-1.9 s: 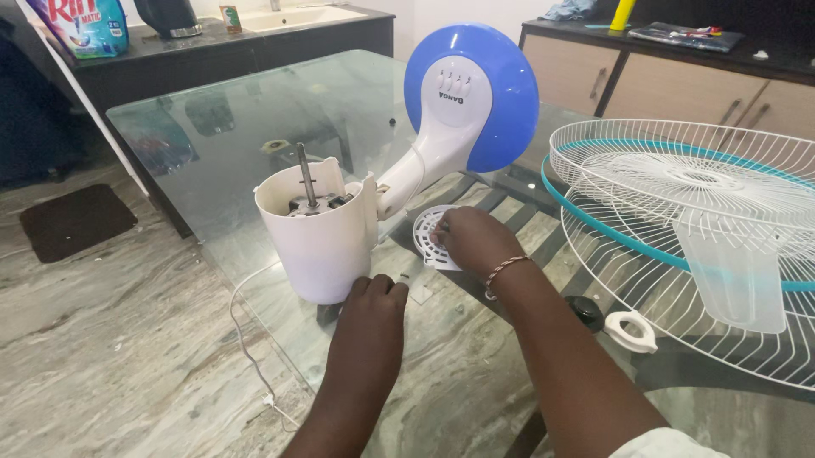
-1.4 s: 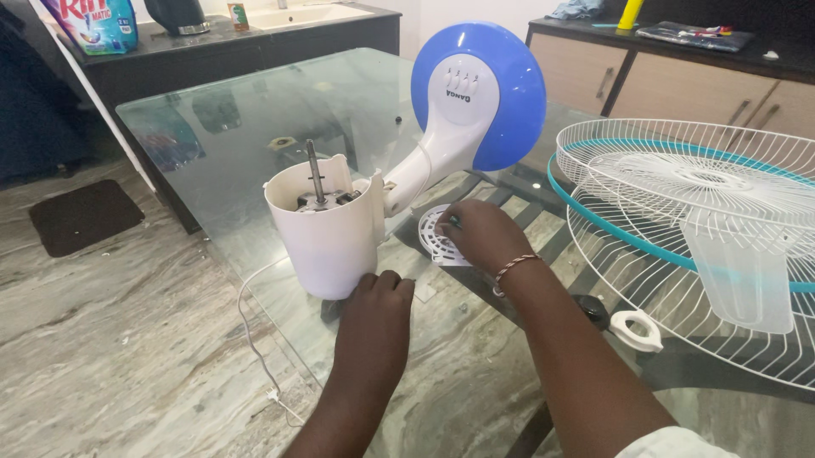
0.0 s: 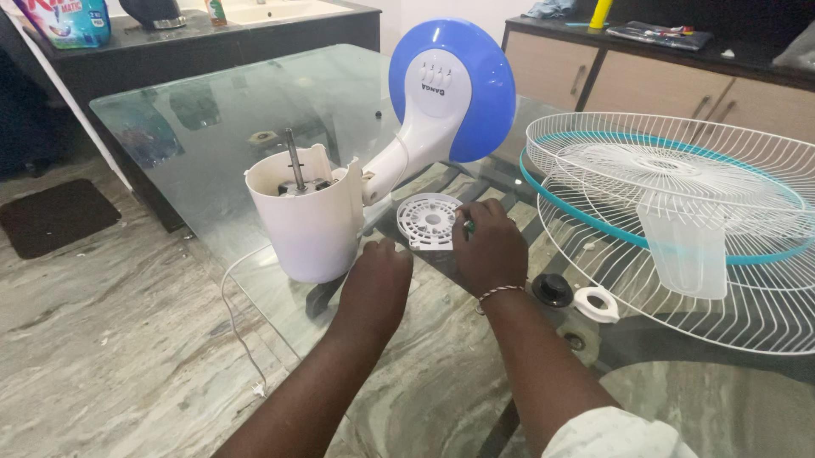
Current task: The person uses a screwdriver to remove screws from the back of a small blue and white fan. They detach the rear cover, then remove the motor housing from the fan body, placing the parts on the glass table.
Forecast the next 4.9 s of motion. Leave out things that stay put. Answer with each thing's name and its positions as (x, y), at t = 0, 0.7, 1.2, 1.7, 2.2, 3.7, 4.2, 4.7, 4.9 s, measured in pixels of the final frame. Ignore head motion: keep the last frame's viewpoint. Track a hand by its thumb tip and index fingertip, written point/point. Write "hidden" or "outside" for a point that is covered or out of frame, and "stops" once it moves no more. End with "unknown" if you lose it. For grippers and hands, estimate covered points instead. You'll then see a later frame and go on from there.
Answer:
green-handled screwdriver: (467, 225) (476, 221) (474, 221) (474, 221) (473, 220) (468, 257) (367, 99) (331, 154) (321, 153)
left hand: (387, 282)/(395, 272) (445, 213)/(447, 201) (443, 207)/(448, 201) (439, 197)/(446, 198) (439, 197)/(446, 196) (419, 261)/(428, 242) (440, 271)/(432, 236) stops
right hand: (458, 217)/(461, 215) (465, 206)/(470, 206) (465, 206)/(470, 208) (464, 206)/(469, 208) (464, 207)/(469, 210) (446, 234)/(462, 246) (326, 133)/(346, 78) (319, 159)/(329, 143) (304, 163)/(317, 144)

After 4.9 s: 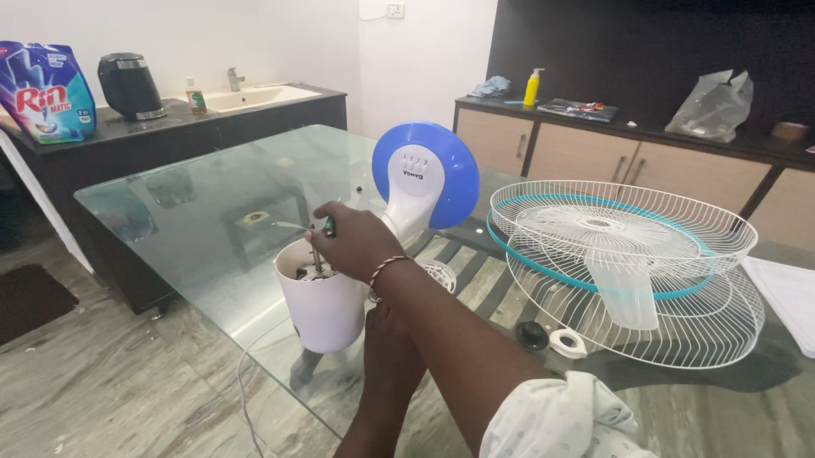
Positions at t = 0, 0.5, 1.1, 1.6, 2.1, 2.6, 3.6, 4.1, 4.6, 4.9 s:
fan body with blue base, white neck and motor: (407, 212) (406, 212) (418, 207) (428, 205) (420, 204) (407, 206) (400, 206) (362, 206) (347, 208) (356, 203)
white cylindrical motor housing: (322, 300) (321, 300) (329, 291) (313, 282) (226, 268) (261, 255) (284, 246) (286, 248) (287, 246) (276, 246)
green-handled screwdriver: (323, 226) (322, 241) (345, 208) (382, 161) (377, 178) (350, 234) (350, 245) (351, 250) (372, 254) (375, 252)
left hand: (435, 319)/(426, 292) (357, 331)/(313, 319) (364, 331)/(283, 277) (320, 333)/(279, 257) (262, 289)/(185, 261) (297, 284)/(216, 250) (308, 285)/(247, 268) (301, 289)/(253, 272) (313, 290)/(249, 260) (310, 284)/(233, 258)
right hand: (311, 236)/(319, 219) (305, 250)/(320, 244) (320, 210)/(331, 219) (354, 158)/(357, 170) (349, 174)/(354, 185) (328, 235)/(337, 243) (325, 241)/(342, 246) (327, 247)/(341, 247) (350, 248)/(363, 248) (354, 248)/(367, 249)

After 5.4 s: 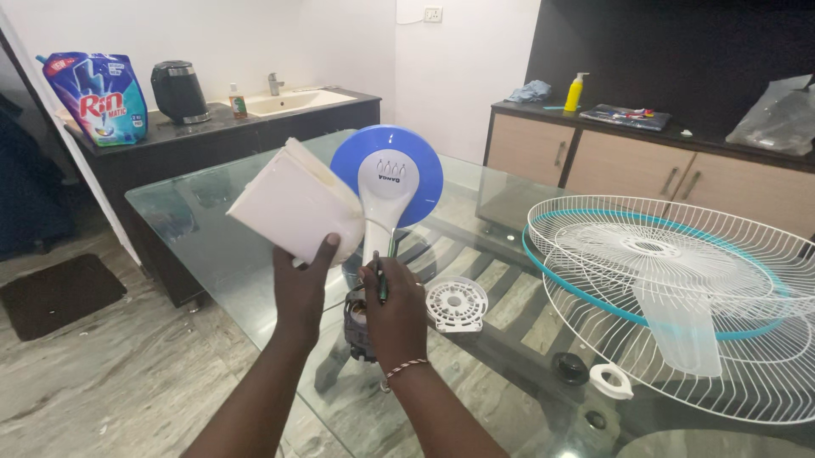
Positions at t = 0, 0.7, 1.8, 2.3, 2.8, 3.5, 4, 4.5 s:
fan body with blue base, white neck and motor: (382, 220) (389, 143) (353, 168) (370, 219) (369, 219) (365, 220) (369, 219) (369, 225)
white cylindrical motor housing: (297, 204) (373, 204) (394, 215) (465, 216) (467, 237) (470, 236) (481, 220) (481, 220)
green-handled screwdriver: (383, 280) (422, 286) (450, 252) (504, 238) (503, 252) (511, 245) (498, 247) (431, 266)
left hand: (333, 237)/(302, 230) (402, 257)/(345, 231) (389, 251)/(362, 240) (387, 255)/(379, 257) (385, 253)/(380, 261) stops
right hand: (364, 272)/(373, 265) (391, 285)/(416, 263) (405, 266)/(445, 229) (463, 254)/(504, 216) (470, 272)/(502, 236) (481, 270)/(493, 254) (473, 275)/(479, 261) (417, 312)/(422, 279)

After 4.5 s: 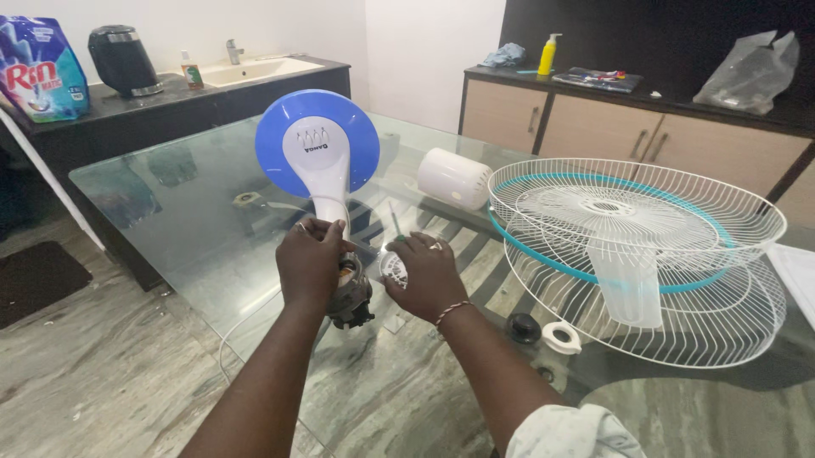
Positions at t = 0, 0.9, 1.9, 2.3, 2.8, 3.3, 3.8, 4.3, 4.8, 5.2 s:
fan body with blue base, white neck and motor: (329, 192) (329, 192) (327, 191) (335, 205) (322, 210) (308, 221) (302, 225) (305, 226) (309, 226) (315, 236)
round white perforated motor cover: (401, 265) (418, 255) (437, 238) stops
green-handled screwdriver: (397, 232) (417, 236) (440, 225) (411, 204) (397, 250) (381, 270) (383, 272) (387, 256) (388, 256) (409, 266)
left hand: (343, 222)/(340, 232) (343, 223)/(341, 234) (359, 220)/(357, 232) (397, 240)/(391, 249) (387, 253)/(387, 257) (368, 278)/(369, 266) (370, 304)/(370, 286) (317, 319)/(352, 297) (337, 311)/(356, 298) (359, 317)/(364, 304)
right hand: (385, 279)/(389, 246) (405, 277)/(409, 250) (423, 274)/(429, 233) (390, 216)/(393, 190) (376, 258)/(380, 242) (362, 276)/(364, 264) (375, 280)/(365, 269) (366, 286)/(372, 264) (376, 299)/(375, 269) (402, 298)/(399, 268)

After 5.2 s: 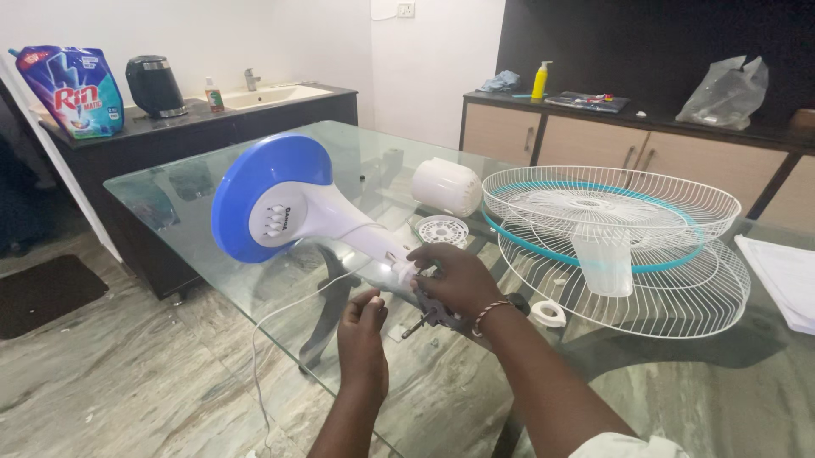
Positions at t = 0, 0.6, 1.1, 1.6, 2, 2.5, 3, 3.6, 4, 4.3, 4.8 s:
fan body with blue base, white neck and motor: (337, 226) (353, 226) (349, 225) (345, 224) (349, 222) (352, 227) (359, 229) (369, 232) (385, 231) (387, 228) (403, 240)
green-handled screwdriver: (420, 254) (471, 263) (475, 265) (491, 269) (491, 272) (505, 254) (501, 266) (487, 239) (495, 241) (493, 241) (501, 243)
left hand: (375, 302)/(378, 292) (353, 286)/(346, 264) (383, 308)/(363, 279) (380, 306)/(359, 277) (260, 261)/(200, 253) (274, 263)/(252, 268) (287, 269)/(269, 278) (316, 292)/(300, 293) (352, 301)/(339, 292) (375, 306)/(359, 298) (417, 322)/(403, 313)
right hand: (415, 283)/(411, 257) (452, 280)/(446, 258) (454, 271)/(450, 255) (474, 268)/(473, 252) (472, 270)/(470, 253) (493, 253)/(492, 239) (481, 271)/(488, 245) (489, 275)/(476, 251) (503, 252)/(484, 240) (502, 249)/(480, 228) (490, 260)/(489, 232)

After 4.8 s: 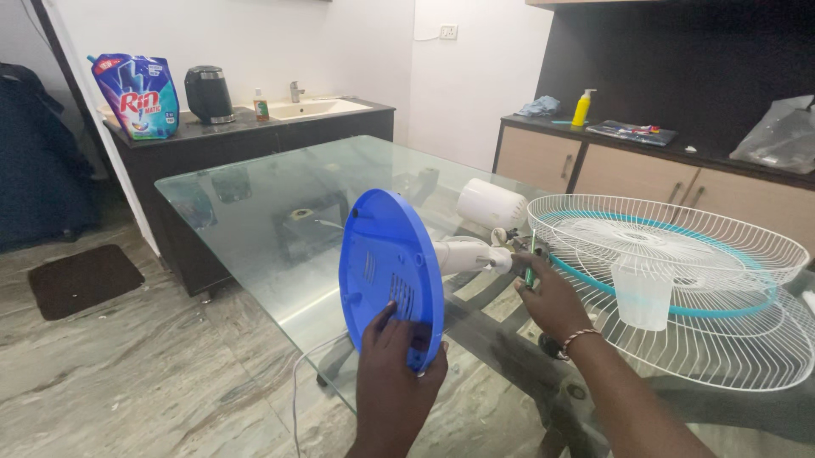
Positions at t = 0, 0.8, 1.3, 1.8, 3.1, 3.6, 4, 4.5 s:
fan body with blue base, white neck and motor: (430, 261) (433, 301) (438, 314) (435, 313) (381, 305) (390, 297) (392, 290) (385, 273)
green-handled screwdriver: (530, 271) (510, 270) hidden hidden (393, 240) (421, 251) (447, 260) (485, 275)
left hand: (440, 347)/(427, 337) (384, 276)/(346, 253) (430, 218)/(416, 228) (419, 258)/(397, 230) (324, 260)/(304, 249) (350, 242)/(328, 232) (355, 239)/(331, 227) (314, 247)/(300, 238)
right hand: (517, 287)/(519, 259) (499, 257)/(495, 249) (464, 252)/(436, 254) (440, 260)/(425, 263) (364, 248)/(372, 249) (387, 262)/(382, 268) (407, 248)/(395, 255) (471, 271)/(473, 263)

